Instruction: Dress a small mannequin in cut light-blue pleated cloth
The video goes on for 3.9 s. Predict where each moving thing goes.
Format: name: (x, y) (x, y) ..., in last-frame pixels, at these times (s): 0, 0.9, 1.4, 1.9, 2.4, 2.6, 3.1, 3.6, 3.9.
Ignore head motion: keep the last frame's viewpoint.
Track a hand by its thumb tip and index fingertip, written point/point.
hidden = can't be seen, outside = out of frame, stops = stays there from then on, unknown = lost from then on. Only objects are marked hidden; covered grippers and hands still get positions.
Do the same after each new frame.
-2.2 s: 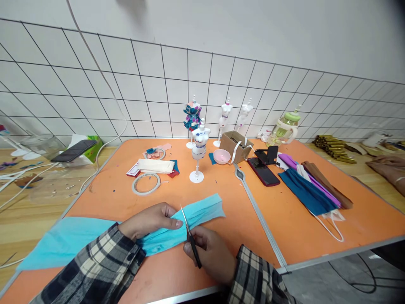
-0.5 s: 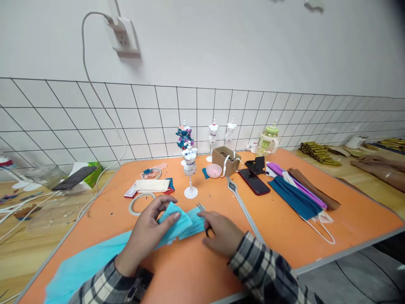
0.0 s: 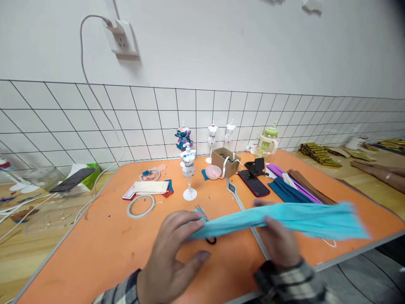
long light-blue pleated cloth strip: (278, 218) (317, 189) stops
left hand: (202, 246)/(204, 222) (182, 228)/(191, 230) (184, 229)/(187, 222) (184, 227)/(186, 210) (188, 226)/(190, 212) (189, 227)/(191, 212) (183, 235)/(188, 209) (184, 234)/(191, 216) (184, 238)/(190, 216)

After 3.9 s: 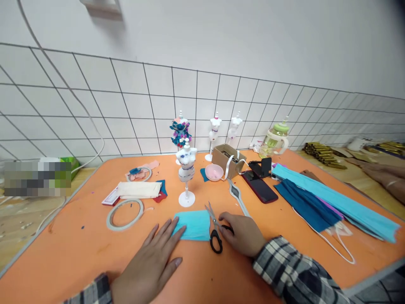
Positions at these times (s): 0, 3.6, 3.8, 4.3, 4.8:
small light-blue pleated cloth piece: (192, 225) (192, 225) (192, 225) (183, 254) (180, 254)
left hand: (180, 257)/(187, 229) (177, 265)/(184, 235) (176, 264)/(185, 235) (175, 260)/(173, 253) (170, 248)/(168, 233)

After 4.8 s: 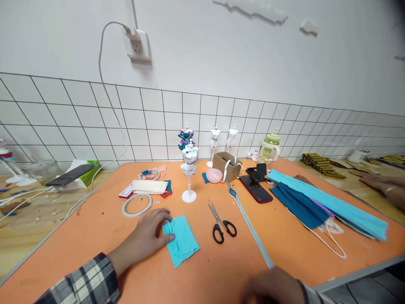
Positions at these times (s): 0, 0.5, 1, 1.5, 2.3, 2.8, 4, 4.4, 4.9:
small light-blue pleated cloth piece: (181, 239) (188, 212) (177, 223) (178, 231) (172, 239) (174, 222) (183, 206) (180, 203) (173, 205)
small white mannequin on a stand: (190, 170) (190, 170) (190, 170) (190, 170) (189, 161) stops
left hand: (173, 233)/(171, 221) (177, 209)/(173, 205) (183, 207)/(179, 214) (185, 213)/(179, 220) (179, 217)/(170, 229) (176, 202)/(173, 210) (167, 202)/(170, 198) (166, 206)/(172, 204) (159, 208)/(166, 206)
right hand: (226, 286)/(221, 271) (190, 220)/(191, 216) (229, 157)/(230, 163) unknown

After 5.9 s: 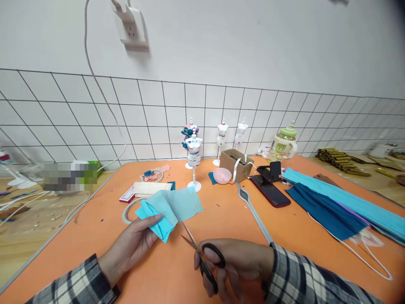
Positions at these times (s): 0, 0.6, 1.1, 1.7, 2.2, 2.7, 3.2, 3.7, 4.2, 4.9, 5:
small light-blue pleated cloth piece: (167, 211) (171, 219) (171, 219) (170, 219) (171, 221) (171, 221) (171, 223) (171, 222) (172, 224) stops
left hand: (164, 217)/(164, 198) (171, 223)/(174, 209) (171, 224)/(174, 211) (170, 224)/(173, 208) (173, 227)/(174, 219) (173, 226)/(175, 215) (175, 228)/(176, 218) (173, 225)/(175, 217) (175, 230)/(176, 221) stops
right hand: (203, 255)/(197, 265) (193, 276)/(190, 269) (195, 269)/(192, 262) (196, 269)/(192, 261) (195, 271)/(191, 264) (195, 267)/(193, 264) (195, 273)/(192, 266) (194, 269)/(192, 264) (194, 271)/(191, 264) (193, 269)/(194, 265) (193, 268)/(193, 264)

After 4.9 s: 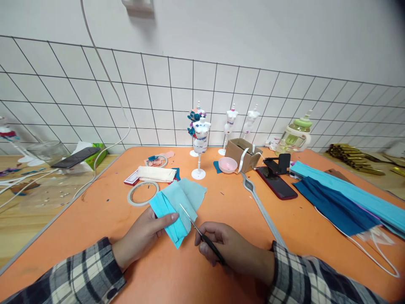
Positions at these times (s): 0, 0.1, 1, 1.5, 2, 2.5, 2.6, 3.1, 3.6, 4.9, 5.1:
small light-blue pleated cloth piece: (177, 209) (176, 209) (177, 210) (178, 212) (179, 214) (179, 214) (178, 215) (179, 215) (180, 216) stops
left hand: (182, 214)/(182, 208) (181, 213)/(182, 206) (183, 217)/(184, 212) (184, 218)/(186, 216) (184, 220)/(188, 217) (184, 221)/(186, 216) (183, 221)/(186, 214) (183, 219)/(186, 212) (185, 221)/(186, 219) (186, 225)/(189, 219) (187, 227)/(188, 223)
right hand: (197, 251)/(197, 247) (197, 250)/(197, 247) (197, 251)/(196, 247) (197, 252)/(196, 246) (194, 251)/(197, 247) (191, 257)/(193, 251) (191, 256)/(193, 249) (193, 256)/(198, 250) (195, 253)/(196, 250) (192, 255)/(198, 250) (192, 255)/(197, 249)

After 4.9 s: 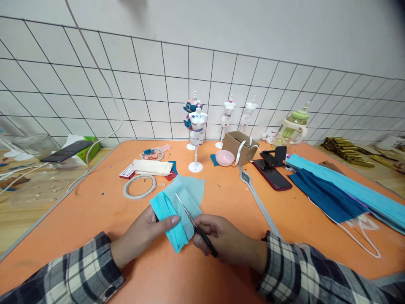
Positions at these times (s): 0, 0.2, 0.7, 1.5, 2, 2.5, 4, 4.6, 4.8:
left hand: (182, 217)/(185, 210) (183, 218)/(184, 215) (178, 206)/(180, 212) (180, 208)/(181, 217) (179, 206)/(180, 219) (180, 206)/(182, 221) (182, 208)/(184, 221) (181, 208)/(182, 219) (181, 207)/(183, 216)

